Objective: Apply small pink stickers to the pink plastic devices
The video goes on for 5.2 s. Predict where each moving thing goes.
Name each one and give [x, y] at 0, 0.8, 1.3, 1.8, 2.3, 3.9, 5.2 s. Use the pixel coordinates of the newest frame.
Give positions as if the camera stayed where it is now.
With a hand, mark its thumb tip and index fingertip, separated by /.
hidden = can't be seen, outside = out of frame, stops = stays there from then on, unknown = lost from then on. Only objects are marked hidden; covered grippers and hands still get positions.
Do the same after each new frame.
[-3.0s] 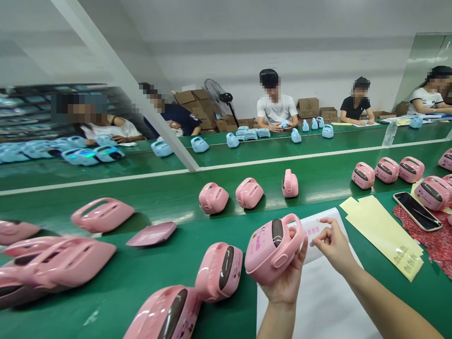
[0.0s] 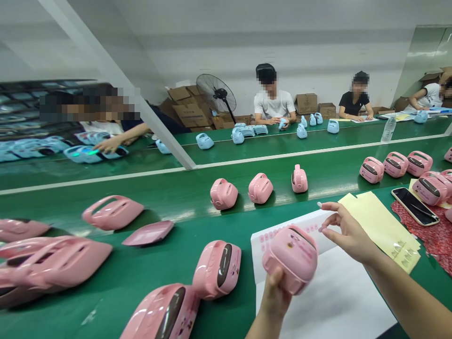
pink plastic device with handle: [290, 258] [311, 275] [311, 277] [311, 278] [311, 280] [297, 258] [352, 164]
pink plastic device with handle: [299, 179] [299, 179] [299, 179] [299, 179] [299, 179] [299, 179] [315, 174]
left hand: [278, 266]/[277, 232] [313, 308]/[298, 247] [313, 310]/[300, 246] [311, 311]/[296, 247] [311, 313]/[295, 247] [283, 258]/[301, 245] unknown
right hand: [323, 230]/[321, 210] [321, 262]/[291, 232] [319, 267]/[290, 227] [316, 265]/[292, 229] [325, 271]/[302, 242] [315, 267]/[308, 227] [312, 170]/[321, 158]

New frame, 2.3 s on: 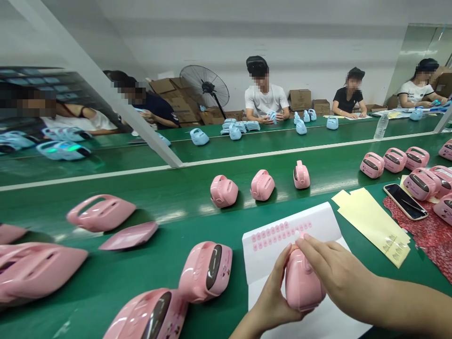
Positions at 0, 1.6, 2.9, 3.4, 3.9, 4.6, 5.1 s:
pink plastic device with handle: [304, 278] [290, 257] [345, 161] stops
pink plastic device with handle: [302, 175] [302, 175] [308, 172] [305, 234] [304, 240] [298, 235] [298, 233]
left hand: [304, 310]/[287, 246] [276, 257]/[294, 243] unknown
right hand: [318, 269]/[295, 241] [308, 265]/[301, 225] [305, 168]/[314, 155] [316, 223]/[317, 205] [392, 228]/[392, 231] [390, 230]/[391, 235] [386, 230]/[387, 231]

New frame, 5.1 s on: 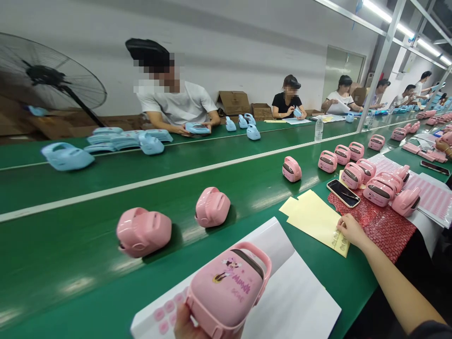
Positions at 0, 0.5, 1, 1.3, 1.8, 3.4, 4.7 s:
pink plastic device with handle: [229, 286] [230, 289] [227, 292] [231, 291] [229, 293] hidden outside
left hand: [184, 291]/[207, 268] [185, 296]/[207, 269] [183, 299]/[204, 271] [189, 295]/[208, 279] [189, 292]/[206, 282] unknown
right hand: [338, 227]/[339, 228] [339, 225]/[340, 226] [341, 232]/[342, 232] [341, 228]/[341, 229] [339, 229]/[338, 230] [254, 291]/[267, 278] [242, 264]/[225, 252]

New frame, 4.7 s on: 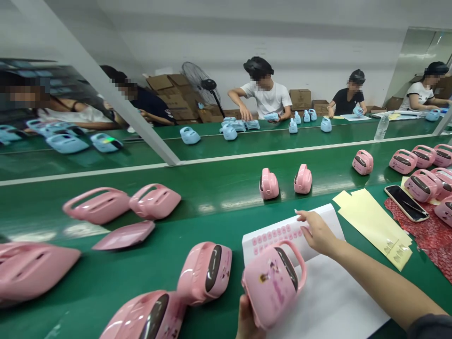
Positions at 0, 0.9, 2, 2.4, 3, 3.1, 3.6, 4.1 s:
pink plastic device with handle: [273, 282] [266, 258] [278, 253] [275, 254] [276, 254] [276, 254] [277, 258] [285, 261]
left hand: [245, 298]/[254, 267] [242, 266]/[257, 245] [259, 258]/[273, 235] [257, 258]/[276, 233] [257, 256]/[274, 234] [257, 256]/[272, 236] [263, 259]/[278, 237] [272, 258]/[286, 235]
right hand: [304, 226]/[295, 213] [304, 224]/[309, 215] [295, 255]/[305, 243] [290, 253]/[302, 236] [292, 249]/[298, 233] [293, 249]/[296, 234] [305, 270]/[294, 254] [302, 253]/[295, 238]

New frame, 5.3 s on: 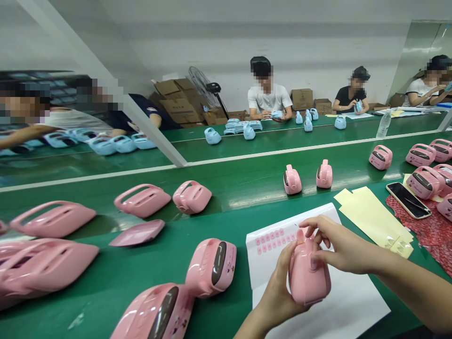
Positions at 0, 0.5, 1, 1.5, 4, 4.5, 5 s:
pink plastic device with handle: [308, 269] [307, 270] [279, 265] [265, 182] [282, 178] stops
pink plastic device with handle: [324, 174] [324, 174] [324, 174] [324, 174] [312, 268] [313, 256] [310, 255]
left hand: [316, 298]/[295, 244] [308, 298]/[291, 246] [259, 285]/[271, 238] [300, 265]/[304, 248] [298, 244]/[306, 239] [300, 233]/[295, 230] [298, 233]/[293, 231]
right hand: [317, 256]/[299, 231] [316, 257]/[300, 238] [296, 232]/[291, 213] [260, 175]/[266, 161] [383, 225]/[384, 231] [315, 248]/[323, 252] [314, 247]/[319, 254]

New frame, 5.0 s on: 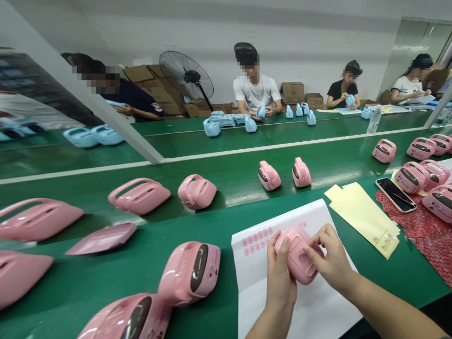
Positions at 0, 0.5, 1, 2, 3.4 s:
pink plastic device with handle: [299, 254] [286, 305] [282, 301] [268, 254] [290, 278]
left hand: [286, 233]/[282, 231] [259, 320]/[285, 266] [260, 293]/[278, 289] [245, 263]/[264, 231] [297, 309]/[272, 251]
right hand: [303, 247]/[308, 254] [279, 232]/[265, 222] [273, 243]/[261, 237] [278, 250]/[291, 237] [290, 264]/[276, 234]

